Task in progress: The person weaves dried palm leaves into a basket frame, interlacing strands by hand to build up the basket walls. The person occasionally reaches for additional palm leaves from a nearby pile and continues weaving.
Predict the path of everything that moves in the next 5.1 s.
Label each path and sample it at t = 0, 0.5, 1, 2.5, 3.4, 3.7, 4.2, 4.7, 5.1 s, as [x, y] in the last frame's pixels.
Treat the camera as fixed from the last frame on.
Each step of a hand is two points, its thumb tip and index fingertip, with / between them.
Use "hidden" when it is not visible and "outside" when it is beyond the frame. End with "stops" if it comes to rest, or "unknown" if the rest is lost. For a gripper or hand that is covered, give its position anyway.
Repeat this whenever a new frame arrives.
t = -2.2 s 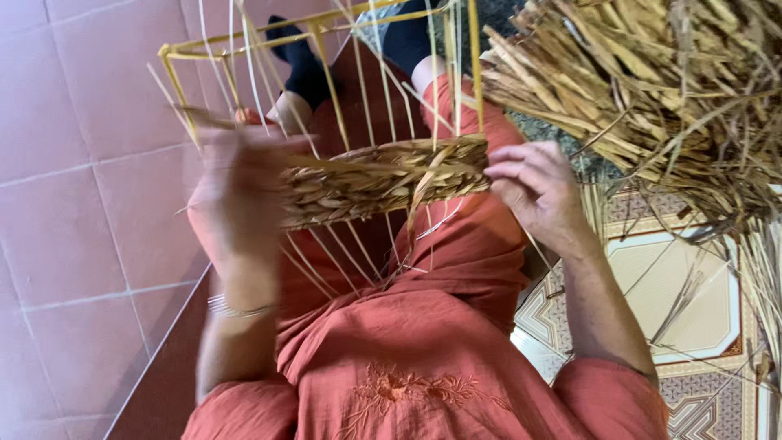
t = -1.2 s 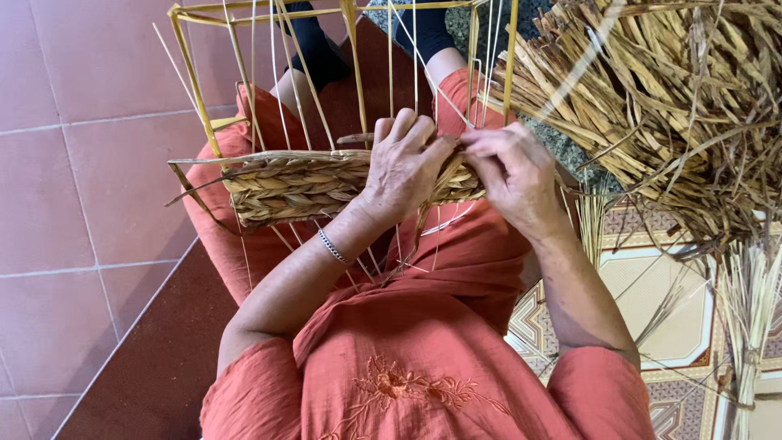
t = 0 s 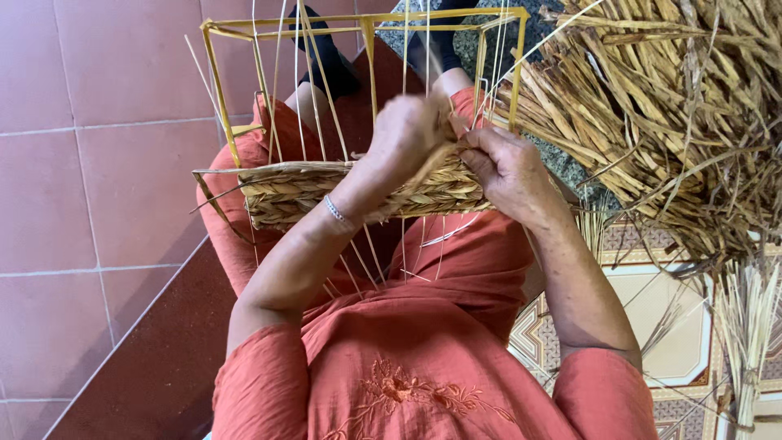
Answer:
partly woven basket with yellow frame: [354, 177] [356, 217] [338, 229] [337, 232] [370, 247] [390, 248] [411, 250] [395, 245] [439, 218]
dried palm leaf strand: [305, 166] [298, 198] [291, 230] [346, 176] [299, 267] [282, 194] [299, 207] [315, 220] [324, 216]
left hand: [450, 129]/[431, 131] [410, 209]/[440, 223] [437, 219]/[443, 173] [438, 230]/[430, 218] [398, 286]/[387, 236] [381, 228]/[376, 228] [401, 241]/[405, 231] [311, 249]/[288, 241] [441, 251]/[428, 213]
right hand: [459, 152]/[459, 149] [447, 173]/[452, 169] [449, 209]/[449, 196] [444, 198]/[447, 190] [425, 218]/[418, 216] [440, 201]/[433, 204] [449, 206]/[450, 209] [468, 199]/[468, 185] [474, 200]/[459, 184]

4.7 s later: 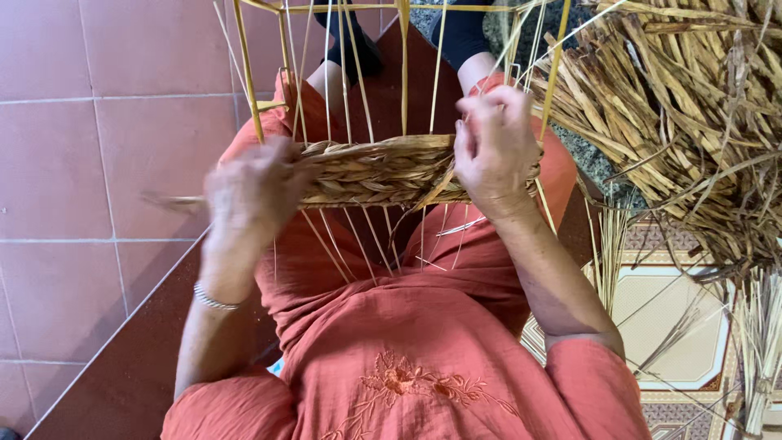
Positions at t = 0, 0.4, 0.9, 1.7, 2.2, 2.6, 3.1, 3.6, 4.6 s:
partly woven basket with yellow frame: [391, 169] [436, 147] [443, 127] [440, 144] [426, 127] [445, 142] [497, 164] [442, 177] [447, 164]
dried palm leaf strand: [318, 154] [326, 151] [296, 144] hidden hidden [375, 196] [375, 196] [375, 196] hidden
dried palm leaf strand: hidden hidden hidden hidden hidden hidden [713, 103] [337, 132] [310, 126]
left hand: [311, 172]/[290, 162] [437, 185]/[426, 142] [413, 107]/[426, 83] [430, 149]/[437, 115] [389, 117]/[390, 109] [401, 106]/[388, 107] [483, 169]/[489, 153] [242, 118]/[276, 91] [445, 138]/[447, 127]
right hand: [464, 123]/[464, 103] [471, 127]/[457, 107] [458, 95]/[459, 85] [452, 113]/[447, 101] [478, 83]/[475, 84] [622, 95]/[630, 79] [701, 129]/[712, 118] [574, 175]/[561, 172] [479, 116]/[490, 109]

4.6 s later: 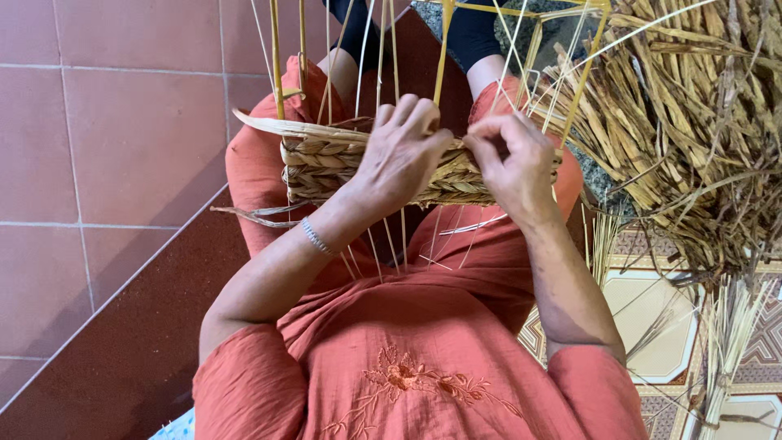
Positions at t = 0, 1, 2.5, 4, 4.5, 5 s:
partly woven basket with yellow frame: [440, 171] [424, 157] [398, 153] [436, 234] [467, 261] [474, 282]
dried palm leaf strand: [324, 131] [313, 128] [235, 135] hidden [457, 381] [457, 381]
left hand: [439, 150]/[442, 141] [414, 123]/[427, 114] [345, 94]/[352, 97] [305, 162]/[323, 153] [342, 183]/[356, 167] [284, 192]/[311, 172]
right hand: [468, 134]/[478, 129] [442, 117]/[444, 103] [519, 149]/[523, 140] [537, 350]/[566, 341] [641, 391]/[650, 386] [605, 317]/[630, 302]

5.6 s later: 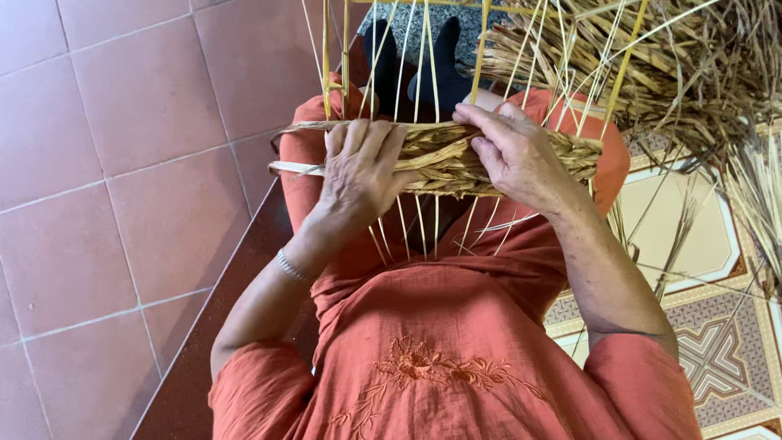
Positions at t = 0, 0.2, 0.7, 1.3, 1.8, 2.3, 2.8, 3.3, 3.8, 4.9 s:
partly woven basket with yellow frame: [446, 156] [445, 156] [460, 170] [462, 178] [453, 195] [463, 198] [462, 195] [454, 193] [461, 193] [469, 203]
dried palm leaf strand: [312, 169] [315, 155] [372, 30] [392, 110] [418, 145] [404, 174] [391, 165] [427, 178] [405, 108] hidden
left hand: [414, 175]/[398, 133] [405, 156]/[403, 139] [438, 153]/[444, 145] [375, 119]/[410, 128] [415, 164]/[410, 126] [379, 179]/[370, 162] [423, 209]/[422, 175] [402, 175]/[407, 162] [432, 143]/[415, 134] [381, 170]/[358, 176]
right hand: [471, 143]/[458, 107] [466, 145]/[454, 111] [464, 131]/[461, 132] [458, 136]/[458, 124] [460, 169]/[458, 161] [484, 142]/[486, 137] [469, 146]/[469, 142] [457, 171]/[457, 162] [466, 158]/[459, 153] [525, 197]/[525, 178]

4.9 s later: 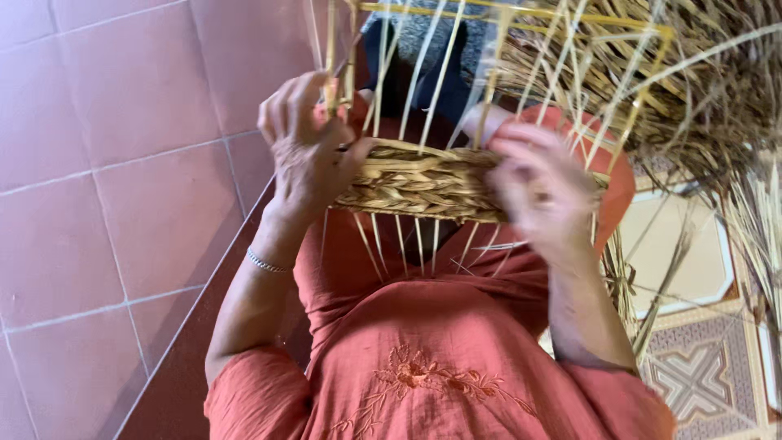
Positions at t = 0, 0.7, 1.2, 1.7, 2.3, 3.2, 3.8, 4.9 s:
partly woven basket with yellow frame: [452, 181] [418, 183] [314, 138] [278, 191] [316, 213] [352, 219] [351, 228] [338, 223]
dried palm leaf strand: hidden hidden [532, 167] [532, 167] [532, 167] [510, 131] [455, 224] [82, 334]
left hand: [365, 141]/[341, 146] [316, 112]/[313, 141] [212, 12]/[210, 29] [138, 91]/[139, 109] [199, 187]/[199, 217] [242, 207]/[234, 201] [440, 243]/[448, 229] [35, 221]/[22, 200]
right hand: [505, 172]/[506, 153] [560, 295]/[595, 286] [547, 284]/[577, 275] [555, 293]/[584, 287] [544, 245]/[547, 237] [521, 129]/[528, 130] [460, 265]/[468, 261] [336, 195]/[334, 172]

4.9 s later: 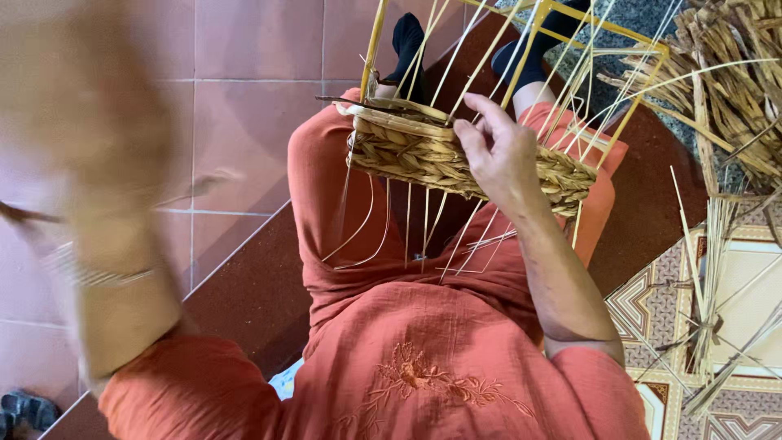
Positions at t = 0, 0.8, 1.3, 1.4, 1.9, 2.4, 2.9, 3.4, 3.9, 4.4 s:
partly woven basket with yellow frame: [452, 159] [456, 155] [444, 156] [437, 157] [420, 159] [423, 163] [442, 165] [427, 167] [427, 161] [421, 155]
dried palm leaf strand: [183, 192] [352, 115] [411, 151] [398, 131] [404, 116] [395, 94] [423, 56] [364, 54] [382, 112] [384, 109]
left hand: [227, 27]/[220, 3] [422, 128]/[420, 123] [381, 142]/[375, 135] [370, 115]/[357, 111] [380, 106]/[384, 94] [398, 132]/[405, 110] [443, 80]/[437, 76] [367, 109]/[395, 121] [331, 100]/[336, 84] [345, 132]/[339, 119]
right hand: [462, 128]/[465, 104] [466, 111]/[477, 104] [446, 116]/[435, 105] [441, 135]/[434, 113] [427, 126]/[430, 117] [422, 137]/[427, 119] [443, 123]/[441, 120] [425, 118]/[426, 111] [424, 107]/[440, 80] [420, 110]/[408, 90]

